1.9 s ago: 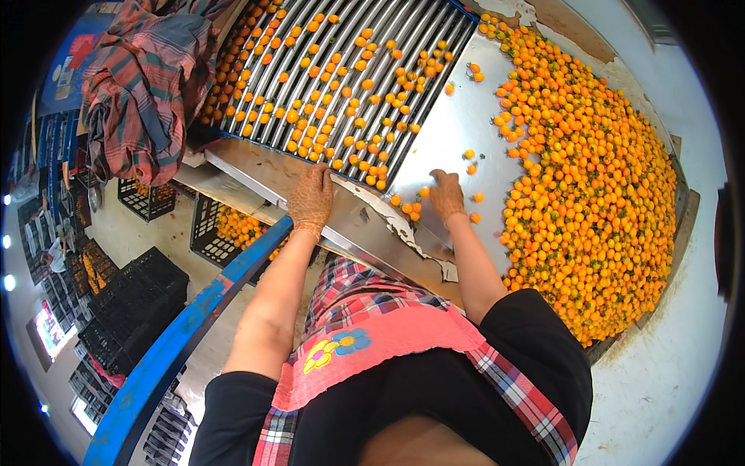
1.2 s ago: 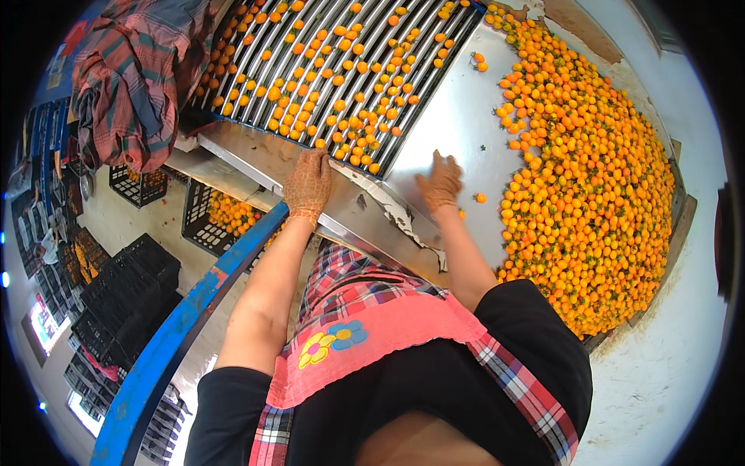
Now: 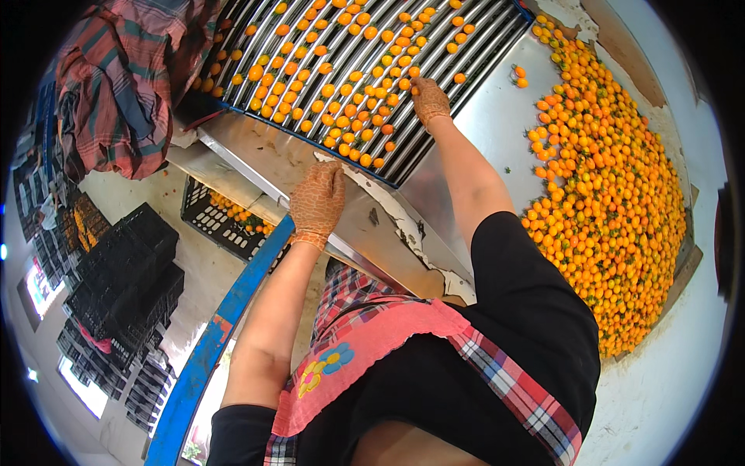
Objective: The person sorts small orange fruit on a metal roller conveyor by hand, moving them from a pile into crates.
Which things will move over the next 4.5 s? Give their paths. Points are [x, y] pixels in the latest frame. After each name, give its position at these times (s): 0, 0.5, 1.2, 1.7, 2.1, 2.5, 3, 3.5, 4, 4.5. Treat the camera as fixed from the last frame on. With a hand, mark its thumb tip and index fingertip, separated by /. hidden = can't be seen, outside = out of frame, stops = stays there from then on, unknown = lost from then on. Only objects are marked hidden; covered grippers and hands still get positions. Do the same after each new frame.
right hand: [414, 92]/[413, 83] [368, 117]/[361, 114] [522, 251]/[549, 260] [448, 142]/[465, 131] [467, 200]/[478, 190] [398, 164]/[416, 148] [503, 180]/[529, 182] [455, 92]/[466, 82] [377, 74]/[381, 70] [378, 101]/[367, 89]

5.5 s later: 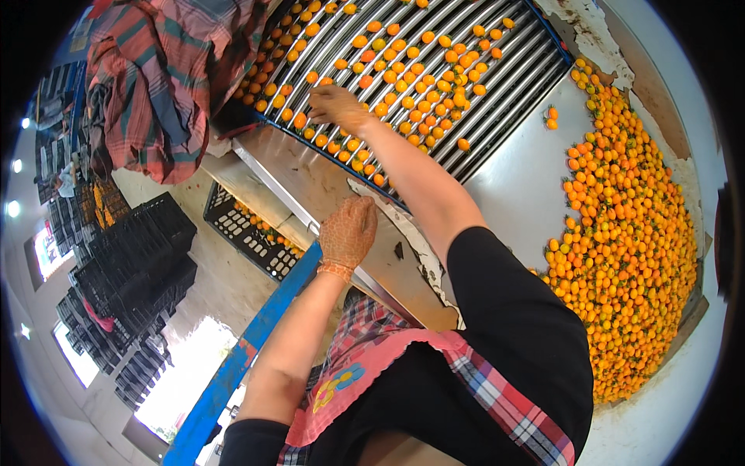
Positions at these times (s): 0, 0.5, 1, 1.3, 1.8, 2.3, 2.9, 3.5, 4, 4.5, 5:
small orange fruit: hidden [360, 201] [373, 197] [370, 203] [370, 203] [367, 204] [361, 210] [358, 207] [364, 194] [364, 256] [361, 243]
left hand: [370, 212]/[370, 203] [371, 200]/[364, 186] [382, 206]/[371, 189] [380, 205]/[366, 195] [378, 204]/[368, 197] [375, 206]/[365, 197] [370, 210]/[361, 202] [369, 207]/[357, 200] [375, 197]/[362, 184] [381, 259]/[372, 249] [377, 248]/[366, 239]
right hand: [310, 99]/[308, 94] [367, 154]/[365, 148] [404, 199]/[399, 180] [507, 308]/[545, 309] [449, 215]/[463, 205] [532, 222]/[561, 239] [378, 74]/[371, 54] [391, 174]/[386, 145] [486, 305]/[523, 293] [448, 214]/[478, 199] [528, 274]/[555, 299]

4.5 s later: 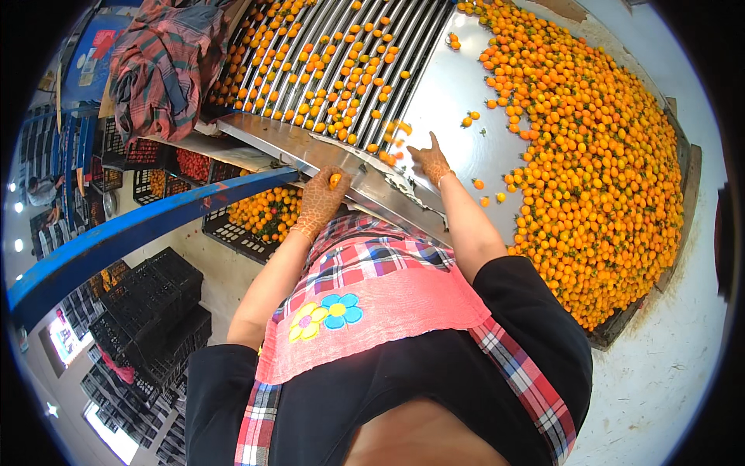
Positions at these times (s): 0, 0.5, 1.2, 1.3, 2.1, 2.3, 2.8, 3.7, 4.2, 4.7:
small orange fruit: [335, 178] [332, 173] [331, 174] [334, 172] [319, 192] hidden hidden hidden hidden hidden
left hand: [349, 174]/[342, 174] [345, 170]/[336, 173] [344, 171]/[337, 175] [346, 170]/[339, 173] [334, 193]/[330, 196] [270, 205]/[249, 192] [335, 145]/[331, 142] [335, 162]/[333, 154] [337, 148]/[329, 137] [327, 149]/[327, 132]
right hand: [408, 149]/[433, 135] [508, 187]/[547, 204] [495, 193]/[517, 185] [493, 204]/[518, 196] [455, 200]/[460, 192] [469, 203]/[474, 196] [374, 76]/[381, 66] [295, 17]/[292, 10] [333, 135]/[318, 144] [490, 143]/[521, 136]

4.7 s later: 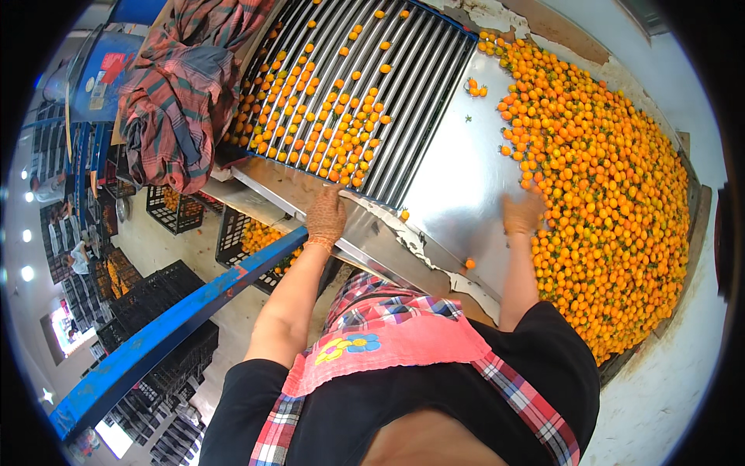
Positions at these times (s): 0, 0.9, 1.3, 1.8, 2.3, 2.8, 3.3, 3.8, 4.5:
handful of small orange fruit: hidden hidden hidden [348, 182] [321, 203] [343, 206] [318, 271] hidden hidden
left hand: [342, 202]/[343, 185] [347, 216]/[347, 205] [345, 213]/[344, 205] [342, 186]/[336, 181] [302, 188]/[316, 185] [335, 196]/[344, 182] [303, 265]/[313, 253] [351, 233]/[349, 229] [348, 198]/[346, 191]
right hand: [503, 197]/[534, 190] [341, 79]/[337, 74] [336, 114]/[327, 109] [341, 183]/[345, 172] [422, 89]/[427, 85] [391, 81]/[393, 81] [399, 187]/[408, 178] [425, 167]/[446, 161] [464, 167]/[474, 161]

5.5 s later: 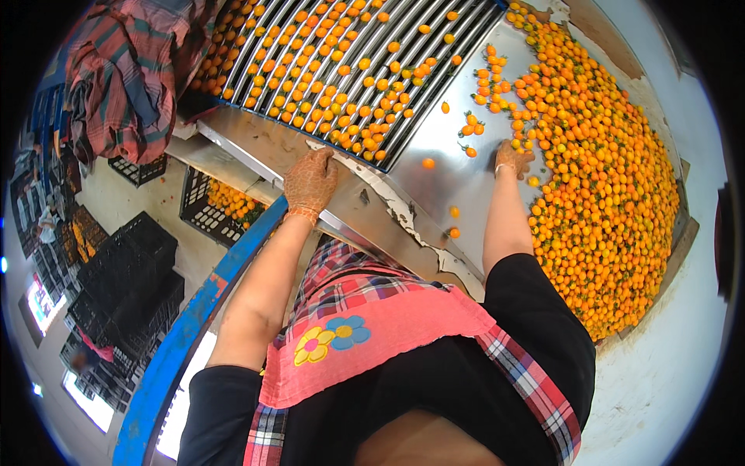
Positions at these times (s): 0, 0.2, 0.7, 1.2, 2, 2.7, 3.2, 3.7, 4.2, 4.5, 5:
right hand: [504, 138]/[527, 145] [450, 97]/[458, 90] [436, 63]/[451, 60] [390, 77]/[396, 56] [527, 243]/[548, 262] [415, 179]/[420, 152] [388, 174]/[405, 151] [452, 200]/[464, 189] [344, 111]/[333, 102] [345, 98]/[340, 92] [355, 104]/[352, 103]

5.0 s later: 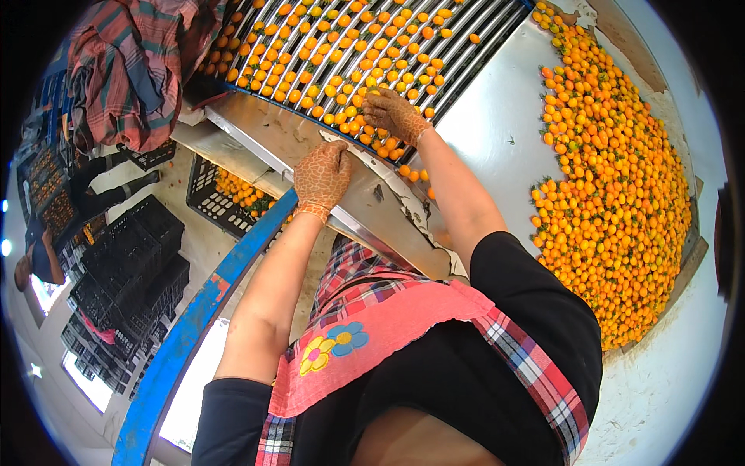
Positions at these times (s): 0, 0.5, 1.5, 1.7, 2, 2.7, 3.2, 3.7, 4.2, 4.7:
small yellow-orange fruit: hidden hidden hidden hidden hidden hidden hidden [249, 78] [346, 107] [377, 167]
left hand: [344, 155]/[344, 146] [346, 156]/[345, 146] [344, 152]/[342, 144] [343, 154]/[342, 145] [343, 153]/[341, 146] [346, 164]/[345, 153] [346, 155]/[345, 128] [350, 163]/[349, 146] [356, 155]/[348, 143] [388, 175]/[388, 149]
right hand: [372, 95]/[368, 94] [371, 99]/[373, 90] [417, 141]/[429, 118] [470, 217]/[495, 190] [431, 199]/[461, 190] [370, 40]/[378, 34] [345, 158]/[337, 155] [267, 81]/[260, 83] [341, 103]/[343, 107] [382, 169]/[385, 158]

